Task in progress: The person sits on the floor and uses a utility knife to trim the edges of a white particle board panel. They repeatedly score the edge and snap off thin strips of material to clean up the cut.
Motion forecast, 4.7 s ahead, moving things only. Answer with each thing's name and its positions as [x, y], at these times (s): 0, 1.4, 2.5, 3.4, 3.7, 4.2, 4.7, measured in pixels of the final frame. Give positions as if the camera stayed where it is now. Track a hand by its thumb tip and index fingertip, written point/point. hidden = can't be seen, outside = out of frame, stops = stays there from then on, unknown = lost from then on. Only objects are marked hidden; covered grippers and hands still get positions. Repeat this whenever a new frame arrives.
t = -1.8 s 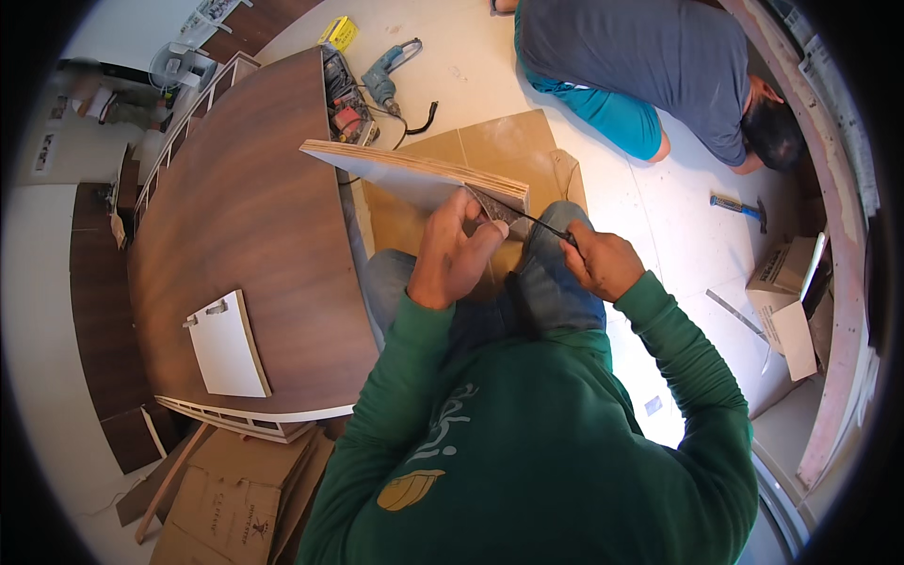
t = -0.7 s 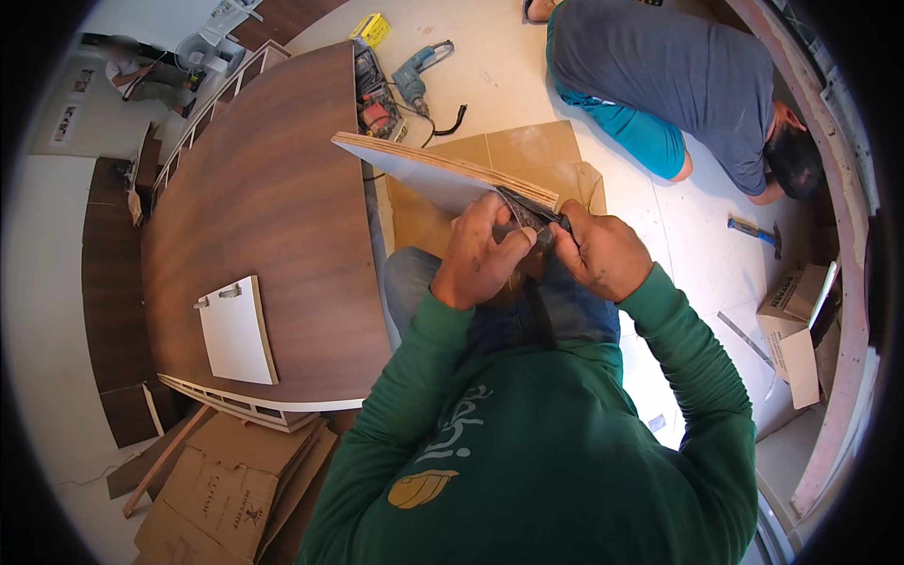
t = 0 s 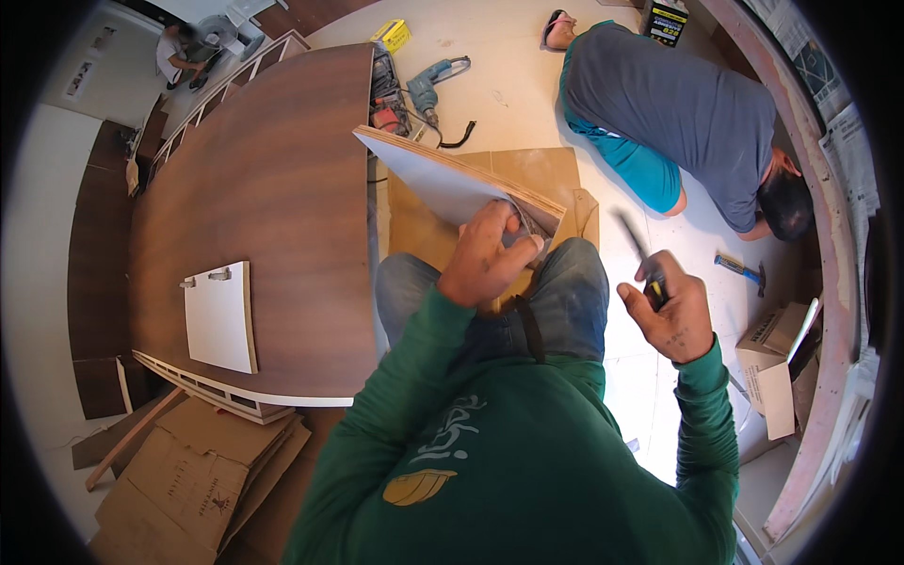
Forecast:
white laminated plywood panel: [455, 188] [463, 179] [497, 191] [485, 187] [479, 186] [476, 180] [473, 180]
black and yellow utility knife: [651, 275] [623, 253] [606, 291] [586, 272] [555, 246] [550, 246] [575, 262]
left hand: [532, 242]/[509, 236] [538, 216]/[520, 220] [523, 217]/[515, 210] [519, 223]/[513, 208] [520, 226]/[517, 211] [526, 224]/[520, 209] [523, 226]/[518, 199]
right hand: [628, 289]/[637, 280] [621, 269]/[621, 256] [598, 302]/[613, 298] [581, 289]/[596, 281] [550, 263]/[566, 253] [548, 262]/[563, 252] [570, 280]/[588, 270]

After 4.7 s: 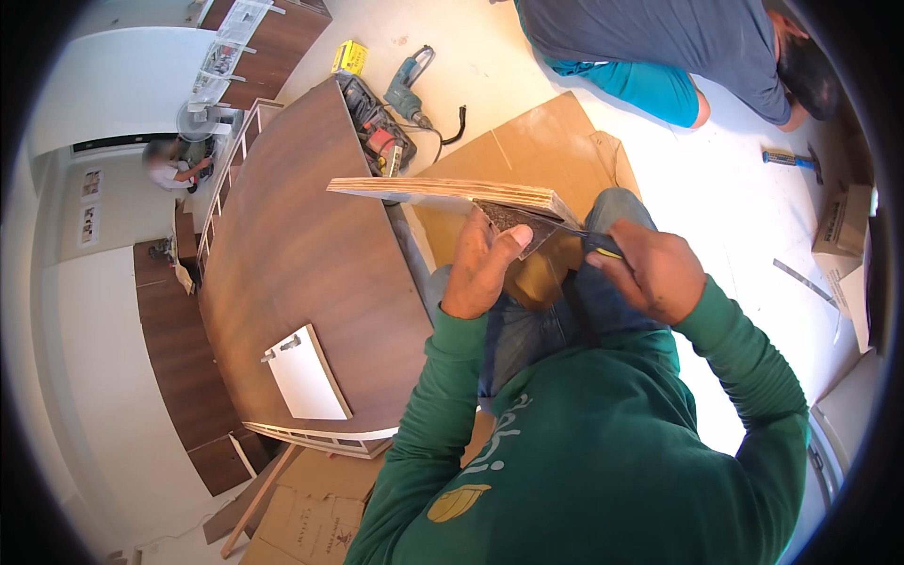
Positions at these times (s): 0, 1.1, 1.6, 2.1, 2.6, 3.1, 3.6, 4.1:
black and yellow utility knife: [599, 243] [599, 249] [553, 231] [552, 228] [584, 230] [628, 253] [561, 226] [556, 224]
left hand: [522, 230]/[514, 193] [521, 239]/[513, 195] [523, 238]/[515, 199] stops
right hand: [597, 266]/[617, 246] [602, 273]/[623, 255] [555, 257]/[570, 233] [555, 253]/[569, 234] [590, 254]/[610, 239] [632, 276]/[654, 259] [566, 252]/[580, 230] [560, 245]/[577, 233]

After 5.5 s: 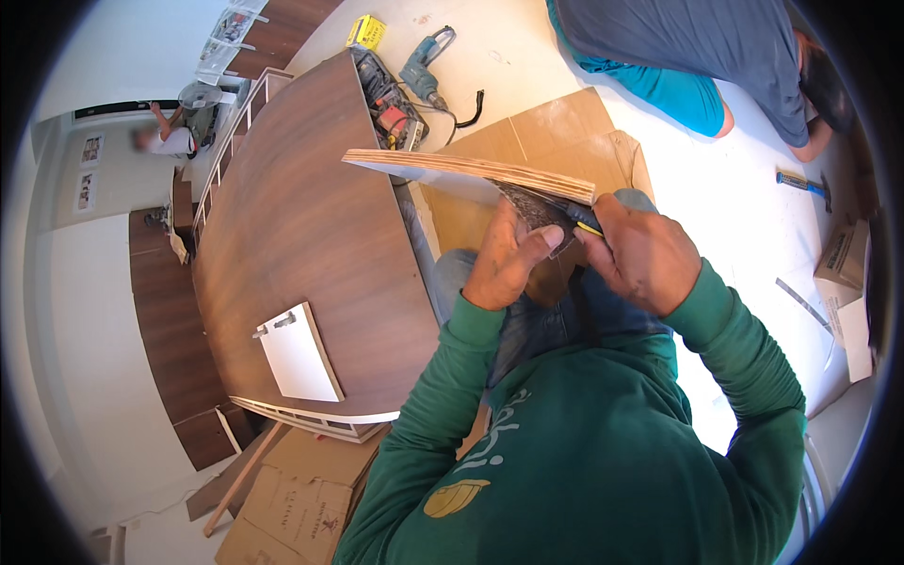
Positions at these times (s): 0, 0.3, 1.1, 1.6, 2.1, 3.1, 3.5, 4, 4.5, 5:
black and yellow utility knife: [581, 216] [612, 232] [573, 223] [563, 210] [590, 211] [567, 205] [557, 195] [639, 222] [586, 192] [559, 198]
right hand: [588, 240]/[609, 228] [616, 252]/[637, 236] [588, 246]/[601, 222] [576, 236]/[592, 207] [609, 238]/[625, 222] [593, 236]/[607, 210] [584, 224]/[599, 200] [664, 249]/[683, 238] [630, 230]/[611, 180] [607, 229]/[571, 182]

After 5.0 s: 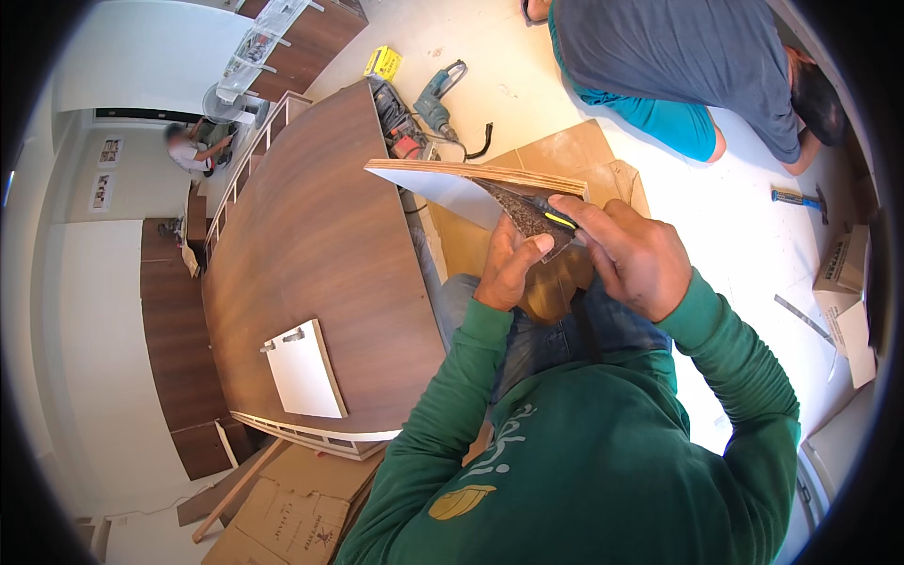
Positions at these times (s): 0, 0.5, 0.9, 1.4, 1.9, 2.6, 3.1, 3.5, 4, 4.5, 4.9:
white laminated plywood panel: [473, 191] [472, 194] [472, 192] [476, 195] [484, 193] [485, 183] [492, 189] [487, 186] [482, 203] [484, 211] [484, 219]
black and yellow utility knife: [554, 215] [546, 212] [554, 211] [543, 206] [611, 243] [639, 254] [671, 286] [681, 245] [610, 177] [584, 183] [588, 176]
left hand: [545, 241]/[541, 194] [550, 246]/[546, 196] [549, 244]/[546, 197] [546, 247]/[538, 200] [536, 256]/[529, 210] [547, 242]/[537, 192] [537, 248]/[535, 202] [542, 239]/[538, 190] [542, 250]/[537, 206] [560, 249]/[547, 220] [594, 256]/[538, 239]
right hand: [598, 242]/[564, 199] [589, 244]/[553, 193] [598, 242]/[562, 199] [597, 240]/[554, 195] [659, 270]/[632, 244] [679, 289]/[660, 248] [692, 306]/[691, 291] [685, 281]/[691, 240] [580, 247]/[591, 203] [579, 245]/[590, 233] [597, 241]/[596, 232]

